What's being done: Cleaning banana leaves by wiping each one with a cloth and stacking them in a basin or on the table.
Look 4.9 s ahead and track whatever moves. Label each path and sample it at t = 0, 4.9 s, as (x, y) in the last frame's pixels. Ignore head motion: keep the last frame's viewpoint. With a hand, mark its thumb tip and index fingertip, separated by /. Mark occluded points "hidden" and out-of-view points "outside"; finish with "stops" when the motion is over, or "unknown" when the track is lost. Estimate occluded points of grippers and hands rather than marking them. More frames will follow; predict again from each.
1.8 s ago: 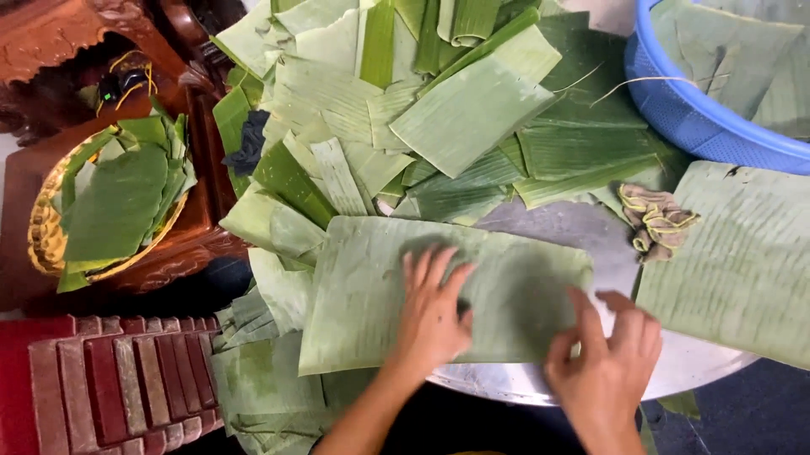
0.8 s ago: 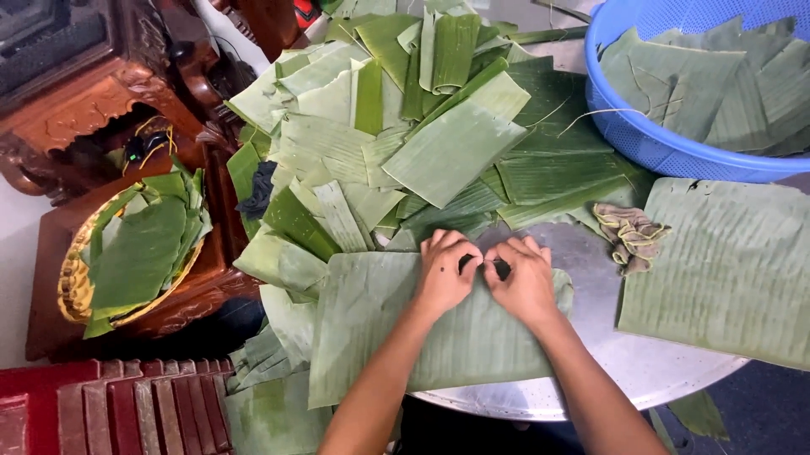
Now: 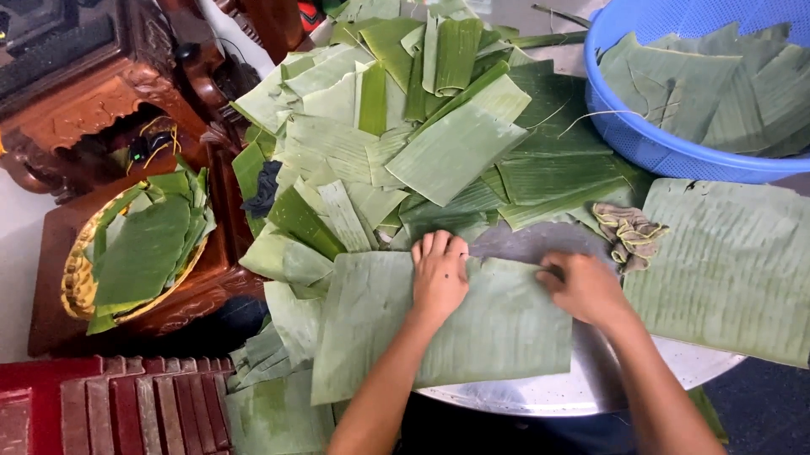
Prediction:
pale banana leaf piece: (443, 322) (531, 290)
right hand: (541, 276)/(539, 272) (774, 94)/(807, 139)

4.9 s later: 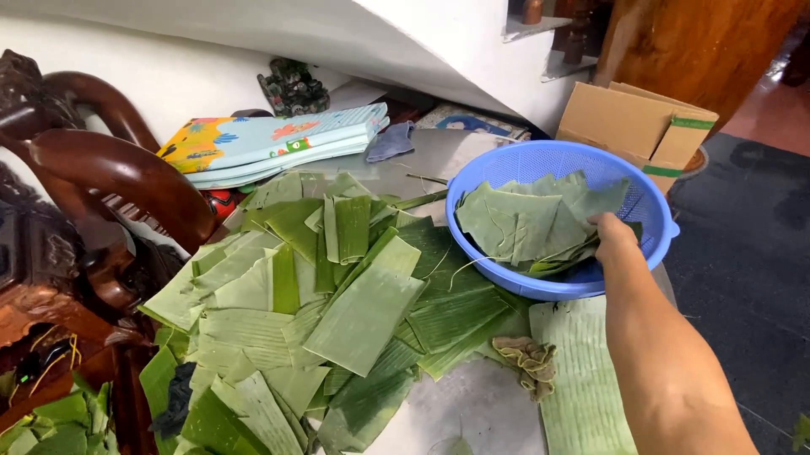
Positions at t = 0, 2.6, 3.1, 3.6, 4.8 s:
blue plastic basin: (559, 217) (559, 217) (559, 217) (542, 214) outside
pale banana leaf piece: (458, 447) (458, 447) (490, 247) (499, 232) (499, 232)
stack of banana leaf pieces: (538, 221) (361, 298) stops
right hand: (588, 215)/(625, 239) (408, 367)/(417, 326) (530, 248)/(529, 250) (606, 241)/(624, 243) outside

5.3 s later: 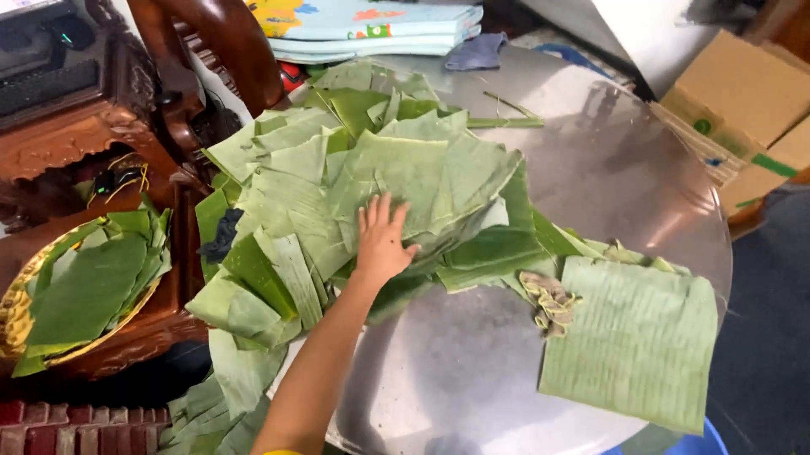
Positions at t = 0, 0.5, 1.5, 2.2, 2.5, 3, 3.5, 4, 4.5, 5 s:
stack of banana leaf pieces: (424, 187) (424, 188) (426, 223) (424, 149) (415, 142) (428, 169) (427, 158) (427, 163) (428, 157) (414, 206)
small rectangular banana leaf: hidden hidden hidden (427, 222) (426, 211) (430, 206) (447, 225) (461, 198) (441, 205) (609, 197)
left hand: (416, 246)/(406, 207) (381, 201)/(373, 211) (392, 281)/(417, 251) (371, 171)/(378, 163) (362, 163)/(369, 149) (404, 192)/(402, 189) (384, 168)/(385, 161) (416, 224)/(410, 189) (374, 182)/(380, 163) (392, 281)/(420, 254)

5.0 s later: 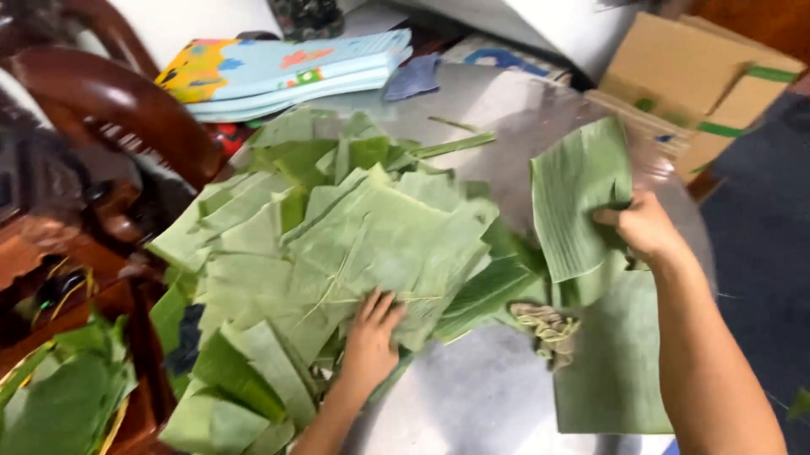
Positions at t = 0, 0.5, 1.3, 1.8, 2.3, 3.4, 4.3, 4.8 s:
brownish wiping cloth: (547, 330) (547, 330) (547, 330) (547, 330) (547, 330) (470, 401) outside (453, 438)
large square banana leaf: (610, 356) (610, 356) (610, 356) (610, 356) (641, 379) (531, 403) (494, 385) (490, 374)
small rectangular banana leaf: (580, 200) (506, 329) outside (584, 199) (566, 214) stops
narrow folded banana leaf: (595, 278) (463, 326) (471, 389) (533, 225) (520, 188) stops
left hand: (383, 338)/(404, 302) (500, 348)/(468, 309) (453, 394)/(435, 389) (407, 354)/(405, 341) (500, 416)/(500, 394) outside outside/(417, 449) outside/(449, 454)
right hand: (594, 215)/(593, 207) (529, 346)/(521, 330) (540, 442)/(527, 446) (621, 220)/(626, 191) (614, 312)/(614, 296) (476, 402)/(462, 409) outside/(436, 449) outside/(473, 432)

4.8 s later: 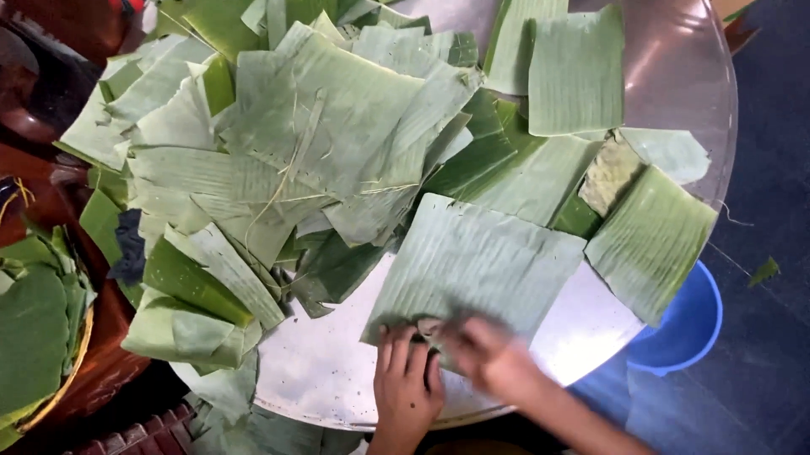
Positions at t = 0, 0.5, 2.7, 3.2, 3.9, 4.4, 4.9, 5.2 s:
brownish wiping cloth: (434, 331) (406, 304) hidden hidden (603, 309) (459, 353) (500, 351) (453, 361)
large square banana leaf: (475, 276) (461, 272) (448, 273) (448, 286) (448, 305) (482, 301) stops
left hand: (434, 354)/(429, 348) (417, 351)/(414, 341) (385, 348)/(386, 324) unknown
right hand: (463, 348)/(454, 327) (415, 310)/(401, 292) unknown

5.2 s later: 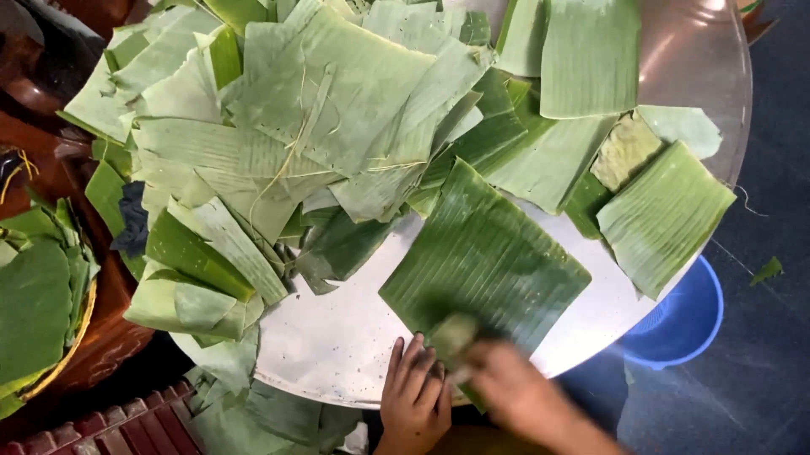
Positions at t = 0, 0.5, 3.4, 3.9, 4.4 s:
brownish wiping cloth: (453, 339) (409, 326) hidden hidden hidden
large square banana leaf: (485, 272) (474, 270) hidden hidden (396, 81)
banana leaf with loose fibers: (335, 88) (335, 88) hidden hidden (426, 301)
right hand: (504, 363)/(488, 351) (435, 325)/(422, 322) unknown

